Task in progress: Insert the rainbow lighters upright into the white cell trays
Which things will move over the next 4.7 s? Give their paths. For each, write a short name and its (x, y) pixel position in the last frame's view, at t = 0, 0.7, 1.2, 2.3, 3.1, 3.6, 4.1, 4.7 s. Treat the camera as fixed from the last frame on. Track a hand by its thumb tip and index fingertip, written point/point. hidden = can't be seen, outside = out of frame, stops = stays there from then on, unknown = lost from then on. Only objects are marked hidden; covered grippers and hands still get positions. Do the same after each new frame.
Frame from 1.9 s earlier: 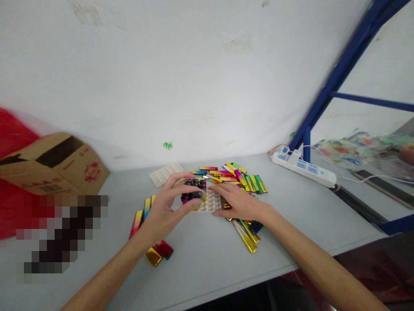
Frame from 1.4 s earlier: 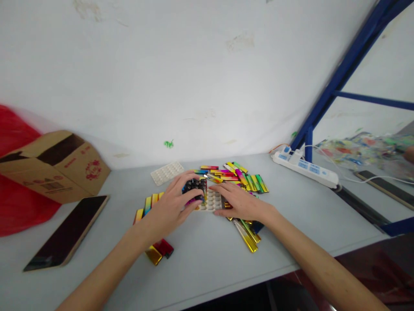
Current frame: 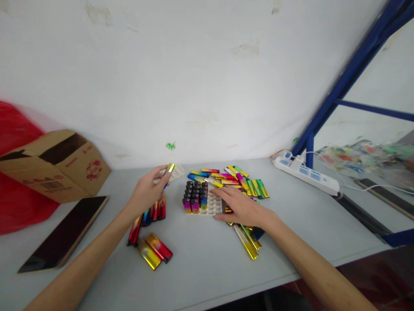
blue-yellow gradient lighter: (167, 173) (161, 180) (161, 191) (179, 204) (202, 204) stops
red-yellow gradient lighter: (162, 208) (162, 208) (162, 208) (162, 208) (162, 208) (162, 208) (167, 205) (159, 182)
left hand: (173, 175)/(172, 169) (174, 176)/(170, 185) (172, 187)/(162, 202) (186, 188)/(190, 191) (203, 207)/(213, 200) (165, 197)/(159, 196) (177, 202)/(172, 194) (168, 177)/(159, 184)

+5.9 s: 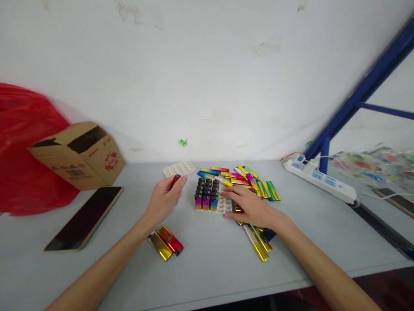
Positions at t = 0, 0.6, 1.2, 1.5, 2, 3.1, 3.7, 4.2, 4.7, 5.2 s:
red-yellow gradient lighter: hidden (181, 173) (221, 186) (221, 186) (217, 185) stops
red-yellow gradient lighter: (170, 203) (170, 203) (170, 203) (170, 203) (170, 203) (173, 180) (169, 188) (169, 185) (221, 191) (217, 190)
right hand: (226, 216)/(220, 195) (225, 216)/(221, 190) (223, 218)/(224, 182) (224, 219)/(224, 179) (218, 215)/(220, 176) (219, 214)/(218, 181) (221, 213)/(219, 183) (220, 214)/(220, 180) (219, 214)/(219, 180) (220, 214)/(221, 177)

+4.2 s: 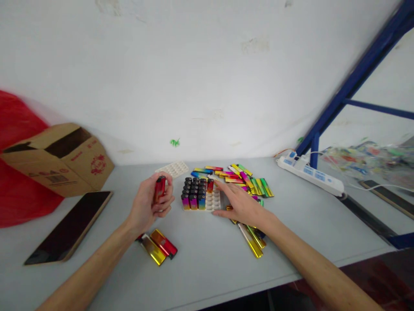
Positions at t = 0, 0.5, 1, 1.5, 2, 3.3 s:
red-yellow gradient lighter: (160, 188) (215, 191) (213, 191) (211, 188) (211, 187) (209, 190)
left hand: (167, 173)/(169, 187) (218, 189)/(219, 190) (215, 188)/(214, 189) (216, 191)/(215, 193) (217, 189)/(218, 190) (159, 200)/(162, 185)

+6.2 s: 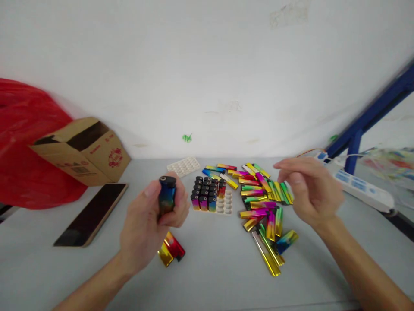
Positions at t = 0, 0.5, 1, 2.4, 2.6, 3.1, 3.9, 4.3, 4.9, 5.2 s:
blue-yellow gradient lighter: (167, 196) (178, 203) (180, 180) (209, 187) (224, 189) (222, 192) stops
red-yellow gradient lighter: (146, 220) (146, 220) (146, 220) (146, 220) (146, 220) (146, 220) (146, 220) (160, 198) (164, 198) (175, 176)
left hand: (161, 179)/(175, 211) (179, 182)/(180, 215) (198, 177)/(179, 194) (213, 174)/(212, 189) (231, 187)/(229, 189) (226, 200)/(227, 199) (155, 208)/(141, 208) (157, 198)/(151, 188) (174, 199)/(170, 196) (183, 179)/(178, 173)
right hand: (293, 177)/(279, 168) (259, 180)/(252, 175) (251, 185)/(246, 186) (227, 219)/(226, 191) (229, 217)/(225, 189) (228, 216)/(226, 190) (229, 215)/(227, 191) stops

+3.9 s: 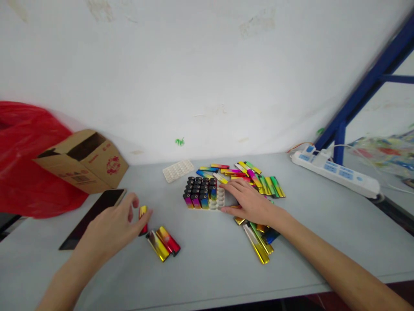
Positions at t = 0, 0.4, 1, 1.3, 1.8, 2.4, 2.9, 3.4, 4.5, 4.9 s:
red-yellow gradient lighter: (143, 219) (153, 198) (159, 199) (165, 177) (163, 188) (167, 186) (201, 171) (216, 189) (213, 196) (213, 196)
silver-gold gradient lighter: (158, 245) (158, 245) (158, 245) (158, 245) (158, 245) (158, 245) (158, 245) (158, 245) (158, 245) (163, 228)
left hand: (151, 209)/(138, 210) (152, 199)/(146, 191) (169, 200)/(167, 197) (174, 180)/(171, 175) (175, 187)/(165, 201) (178, 183)/(174, 198) (201, 172)/(204, 172) (219, 187)/(219, 183) (162, 246)/(177, 225) (170, 234)/(170, 212)

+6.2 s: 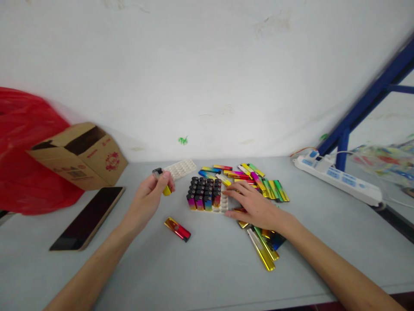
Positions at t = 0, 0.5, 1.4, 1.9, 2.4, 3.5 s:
silver-gold gradient lighter: (163, 181) (162, 182) (164, 183) (172, 183) (217, 203) (217, 204)
left hand: (172, 172)/(172, 188) (174, 177)/(162, 196) (176, 182)/(167, 200) (183, 173)/(178, 176) (223, 204)/(219, 201) (209, 208)/(215, 194)

